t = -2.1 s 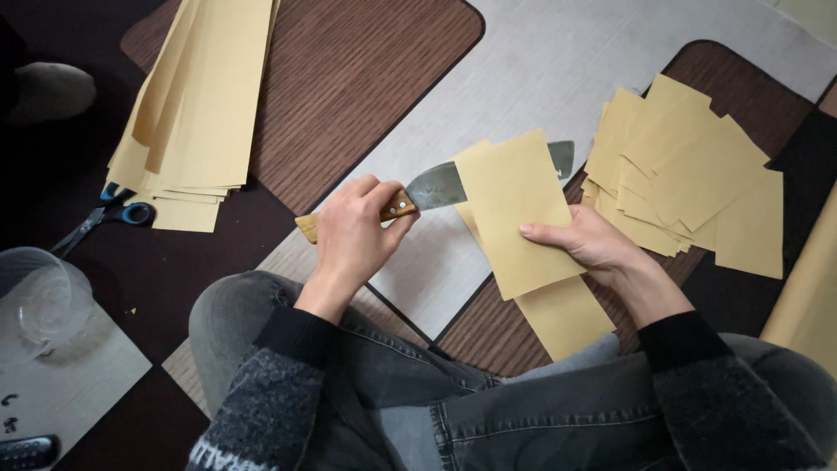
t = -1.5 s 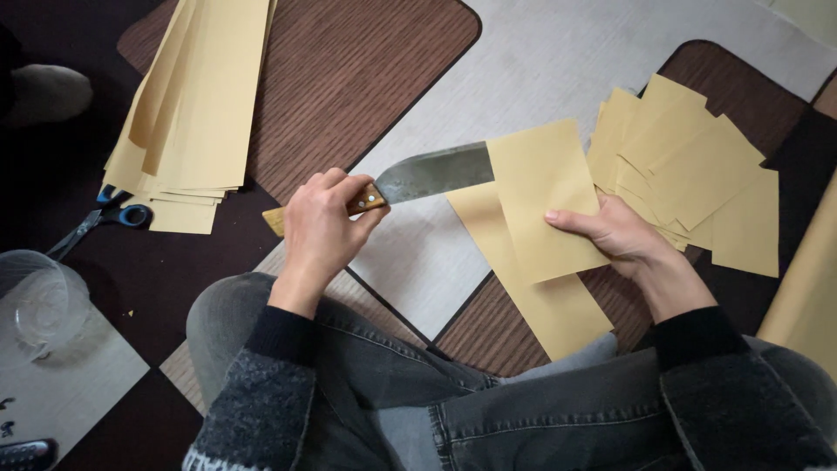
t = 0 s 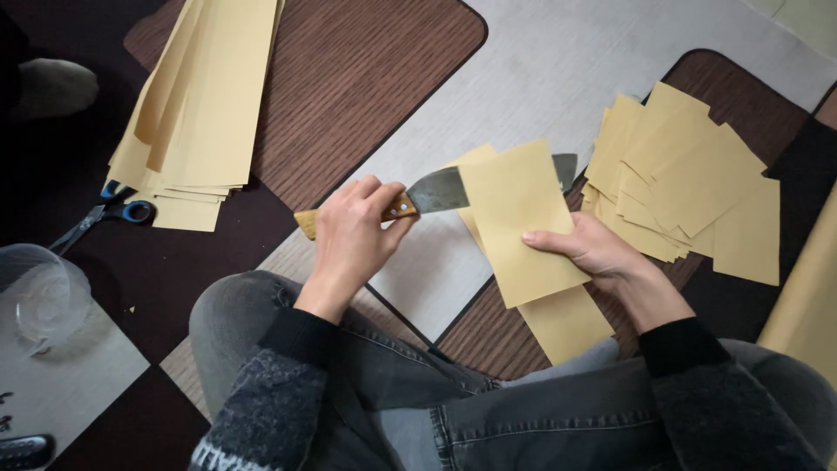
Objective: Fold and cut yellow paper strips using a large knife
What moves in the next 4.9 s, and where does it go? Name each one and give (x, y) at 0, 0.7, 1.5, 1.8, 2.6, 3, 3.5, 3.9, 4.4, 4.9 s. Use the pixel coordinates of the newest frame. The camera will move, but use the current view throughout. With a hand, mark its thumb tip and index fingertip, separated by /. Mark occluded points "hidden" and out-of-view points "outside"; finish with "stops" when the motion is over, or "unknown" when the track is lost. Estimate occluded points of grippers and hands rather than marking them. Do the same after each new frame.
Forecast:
folded yellow paper piece: (523, 222) (519, 223) (533, 214) (518, 228) (517, 228) (542, 212) (529, 226) (528, 225) (536, 219) (521, 234)
right hand: (527, 242)/(535, 241) (524, 242)/(530, 241) (537, 232)/(546, 231) (523, 245)/(532, 243) (521, 246)/(531, 245) (545, 229)/(554, 226) (534, 245)/(542, 245) (535, 243)/(545, 241) (541, 238)/(549, 236) (530, 250)/(538, 248)

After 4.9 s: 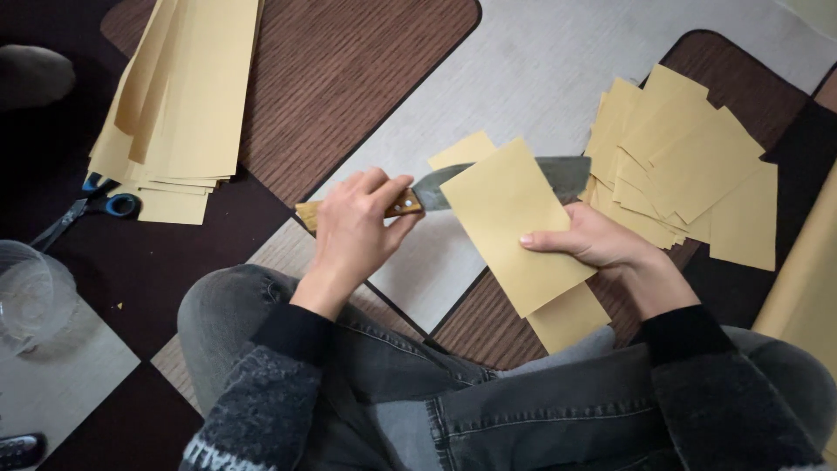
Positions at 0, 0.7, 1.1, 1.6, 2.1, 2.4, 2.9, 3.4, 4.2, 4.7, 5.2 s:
large knife with wooden handle: (438, 188) (416, 178) (445, 189) (423, 182) (349, 133) (328, 148) stops
folded yellow paper piece: (518, 226) (537, 219) (513, 244) (522, 237) (517, 217) (512, 214) (510, 204) (481, 176) (663, 114) (661, 134) (661, 134)
yellow paper strip: (560, 311) (560, 311) (560, 311) (560, 311) (560, 311) (560, 311) (560, 311) (560, 311) (560, 311) (560, 311) (507, 244)
left hand: (412, 216)/(410, 182) (387, 209)/(381, 175) (414, 218)/(415, 186) (393, 207)/(389, 176) (342, 173)/(317, 141) (326, 170)/(300, 147) (457, 213)/(447, 186) (464, 208)/(452, 217) (455, 216)/(448, 205) (452, 221)/(442, 204) (447, 224)/(439, 206)
right hand: (527, 242)/(535, 241) (544, 238)/(553, 238) (521, 260)/(531, 257) (530, 255)/(541, 255) (524, 242)/(531, 239) (519, 241)/(524, 238) (514, 221)/(518, 231) (510, 229)/(506, 220) (647, 164)/(658, 169) (561, 185)/(589, 179) (503, 247)/(539, 203)

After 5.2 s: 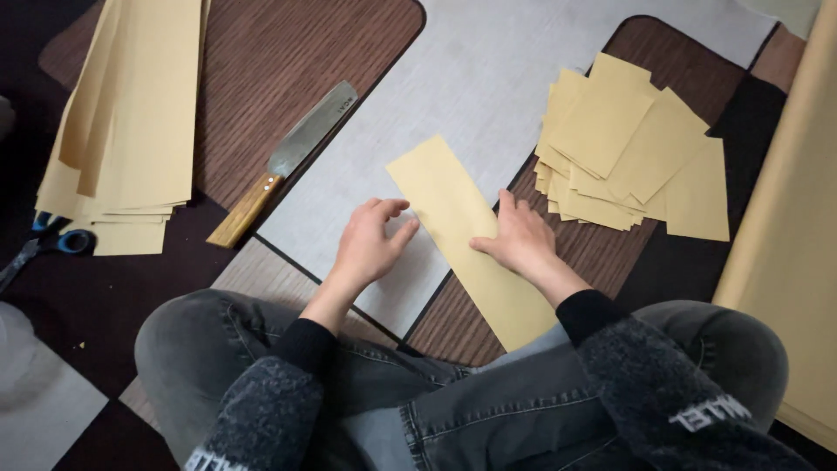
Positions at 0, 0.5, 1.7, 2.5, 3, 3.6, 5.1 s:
yellow paper strip: (473, 242) (443, 233) (374, 191) (353, 188) (437, 200) (443, 207) (465, 179)
left hand: (414, 226)/(404, 209) (413, 211)/(394, 210) (382, 174)/(380, 172) (321, 170)/(324, 160) (439, 236)/(462, 192) (456, 256)/(466, 216) (418, 213)/(414, 173)
right hand: (474, 244)/(506, 197) (485, 219)/(484, 199) (486, 223)/(501, 161) (496, 201)/(501, 193) (501, 210)/(501, 212) (505, 208)/(502, 214) (509, 197)/(510, 204)

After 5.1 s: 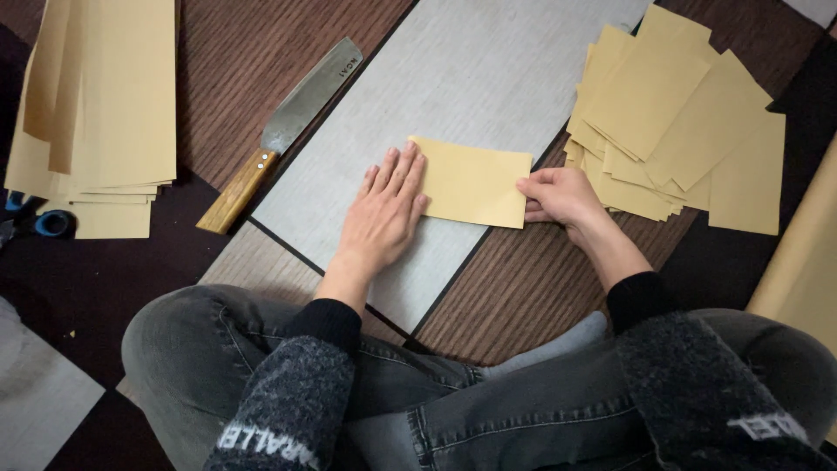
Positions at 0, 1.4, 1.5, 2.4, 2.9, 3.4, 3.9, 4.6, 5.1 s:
yellow paper strip: (467, 183) (467, 183) (467, 183) (471, 205) (472, 204) (475, 202) (475, 193) stops
left hand: (425, 199)/(421, 156) (429, 205)/(422, 160) (429, 205)/(422, 160) (432, 219)/(427, 181) (442, 227)/(429, 184) (439, 248)/(425, 199) (435, 267)/(433, 216) (437, 268)/(435, 222) (436, 259)/(437, 219)
right hand: (522, 181)/(523, 188) (521, 182)/(522, 188) (522, 183)/(524, 188) (528, 207)/(536, 214) (442, 203)/(428, 177) (448, 199)/(434, 179) (448, 191)/(443, 169) (432, 192)/(422, 171) (451, 160)/(450, 140)

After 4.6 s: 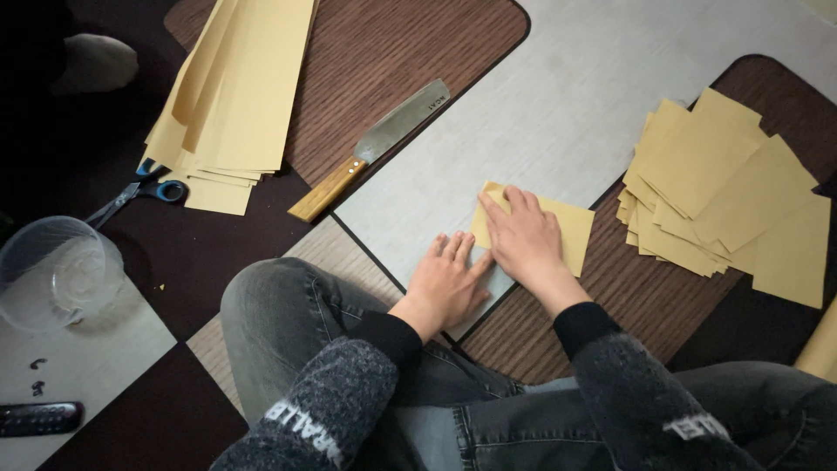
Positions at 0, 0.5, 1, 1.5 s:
yellow paper strip: (532, 230) (533, 228) (524, 279) (494, 293)
left hand: (486, 294)/(490, 249) (487, 285)/(493, 247) (466, 256)/(461, 222) (463, 262)/(452, 238)
right hand: (492, 219)/(484, 198) (513, 192)/(512, 172) (530, 260)/(552, 218) (501, 274)/(519, 240)

